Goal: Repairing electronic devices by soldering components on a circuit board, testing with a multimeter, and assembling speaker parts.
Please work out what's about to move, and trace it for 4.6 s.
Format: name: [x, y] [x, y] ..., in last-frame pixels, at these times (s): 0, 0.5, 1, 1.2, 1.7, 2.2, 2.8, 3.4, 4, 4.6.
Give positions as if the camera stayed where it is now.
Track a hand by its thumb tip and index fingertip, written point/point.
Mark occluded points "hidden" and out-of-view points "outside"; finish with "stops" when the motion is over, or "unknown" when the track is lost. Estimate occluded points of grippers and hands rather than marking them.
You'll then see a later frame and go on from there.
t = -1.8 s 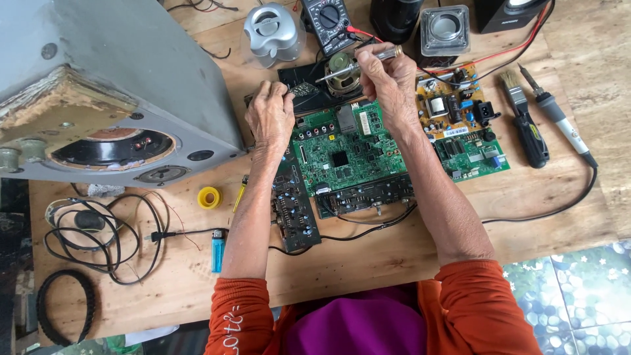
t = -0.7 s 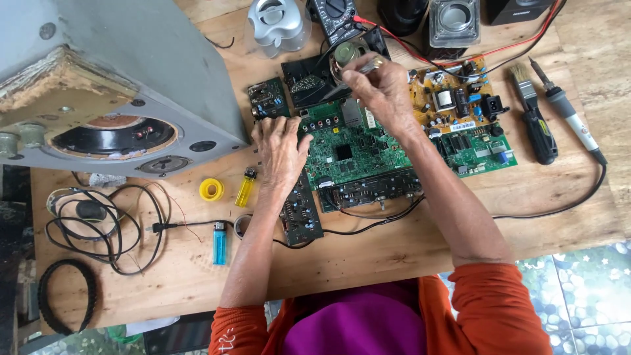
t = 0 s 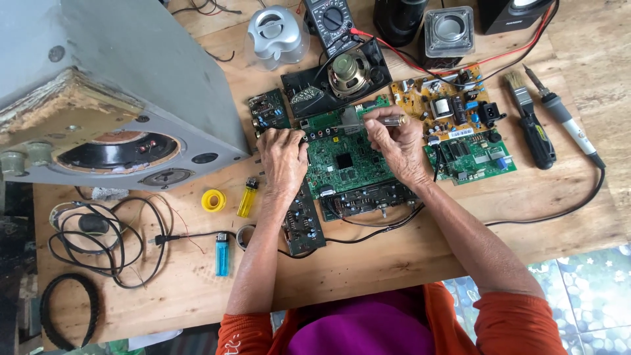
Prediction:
clear-handled tester screwdriver: [367, 124] [367, 126] [371, 124] [362, 126] [311, 100] [312, 109] [311, 113] [312, 105] [303, 115] [302, 121]
left hand: [305, 145]/[302, 136] [307, 139]/[303, 136] [302, 148]/[299, 142] [305, 165]/[295, 157] [301, 178]/[285, 162] [316, 187]/[289, 160] [310, 198]/[299, 163] [302, 197]/[297, 161] [303, 191]/[295, 161] [304, 192]/[296, 163]
right hand: [368, 122]/[366, 117] [367, 123]/[365, 118] [372, 121]/[370, 118] [356, 129]/[354, 121] [300, 102]/[300, 97] [307, 108]/[306, 102] [306, 109]/[308, 109] [304, 103]/[309, 101] [300, 114]/[298, 110] [296, 123]/[296, 116]

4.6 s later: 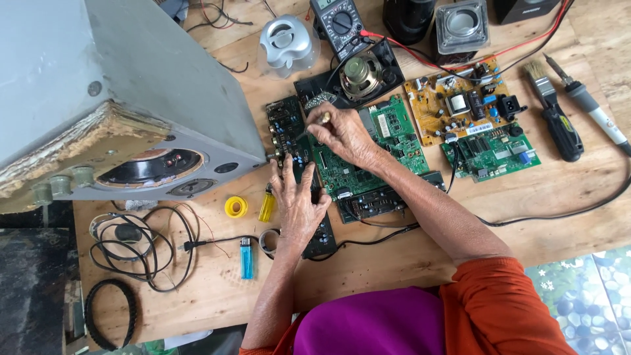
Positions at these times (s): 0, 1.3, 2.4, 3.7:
clear-handled tester screwdriver: [315, 125] [316, 121] [318, 117] [593, 132]
left hand: [321, 194]/[312, 166] [321, 192]/[312, 165] [306, 164]/[288, 142] [321, 182]/[304, 165]
right hand: [310, 128]/[310, 121] [313, 121]/[316, 118] [315, 113]/[317, 111] [593, 141]/[594, 128]

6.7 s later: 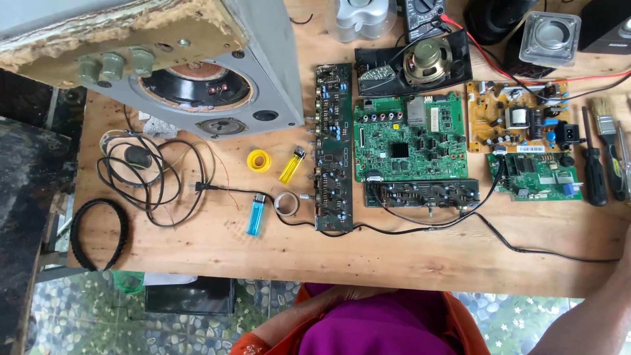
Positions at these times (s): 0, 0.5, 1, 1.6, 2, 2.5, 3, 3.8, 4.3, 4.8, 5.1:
grey soldering iron: hidden hidden [604, 190] [373, 167] [415, 172] [477, 92] [412, 68] [390, 59] [382, 63] [378, 66] [369, 76]
left hand: [392, 304]/[390, 301] [363, 306]/[375, 303] [374, 317]/[399, 276] [343, 165]/[359, 159] [394, 166]/[413, 181] [357, 147]/[352, 131] [348, 151]/[333, 131] [340, 144]/[327, 130] [347, 142]/[327, 116] [353, 146]/[328, 115] [353, 148]/[327, 116]

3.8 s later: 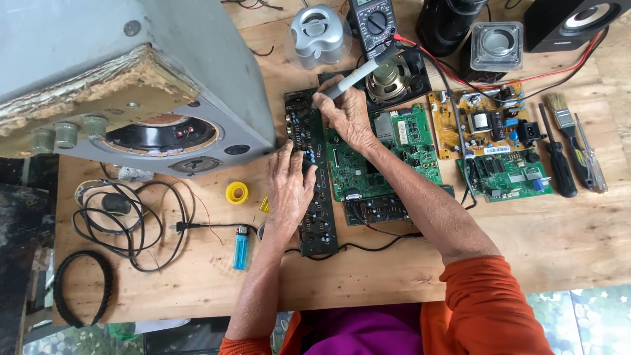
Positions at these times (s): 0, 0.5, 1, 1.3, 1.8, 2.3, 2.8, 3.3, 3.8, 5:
grey soldering iron: [350, 80] [343, 83] [340, 87] [333, 97] [342, 89] [339, 93] [341, 89] [344, 86] stops
left hand: [315, 165]/[300, 154] [321, 163]/[298, 140] [327, 166]/[298, 140] [328, 167]/[298, 140] [325, 166]/[299, 143] [314, 162]/[307, 157] [317, 163]/[307, 160] [319, 175]/[307, 167] [321, 184]/[309, 172] [320, 181]/[310, 175]
right hand: [317, 94]/[317, 93] [314, 99]/[315, 99] [310, 103]/[314, 101] [305, 110]/[309, 103] [311, 106]/[315, 103] [310, 107]/[313, 104] [310, 107]/[316, 104] [314, 104]/[316, 104] [314, 105]/[316, 105] [315, 106]/[321, 114]

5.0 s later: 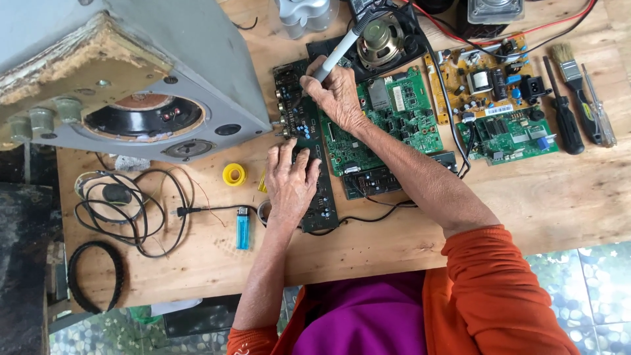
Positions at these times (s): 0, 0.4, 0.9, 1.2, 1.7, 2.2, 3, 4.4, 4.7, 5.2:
grey soldering iron: [337, 54] [342, 51] [385, 54] [458, 86] [451, 119] [415, 146] [407, 179] [410, 160] [412, 163] [409, 165]
right hand: [304, 78]/[311, 86] [304, 75]/[313, 81] [354, 62]/[351, 57] [407, 97]/[408, 83] [392, 127]/[397, 119] [372, 146]/[374, 131] [374, 165]/[374, 153] [373, 151]/[366, 146] stops

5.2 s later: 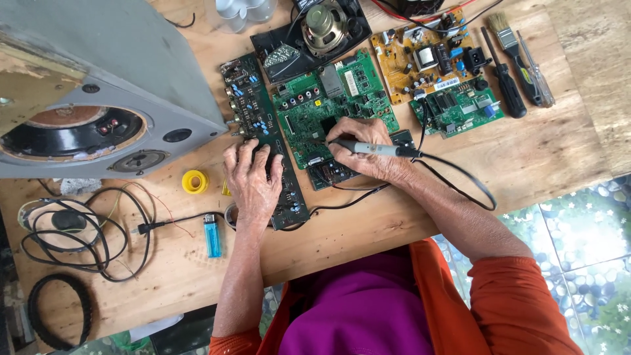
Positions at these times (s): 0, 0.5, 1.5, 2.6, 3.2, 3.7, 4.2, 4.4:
grey soldering iron: [370, 148] [373, 143] [371, 147] [377, 142] [383, 136] [395, 127] [389, 128] [390, 127]
left hand: [278, 153]/[267, 147] [278, 154]/[267, 148] [278, 153]/[267, 147] [315, 168]/[303, 153] [332, 183]/[311, 152] stops
right hand: [331, 142]/[327, 137] [333, 139]/[325, 137] [334, 136]/[330, 136] [339, 137]/[331, 137] [340, 138]/[332, 133] [345, 130]/[341, 124] [342, 132]/[338, 127] [341, 133]/[336, 128]

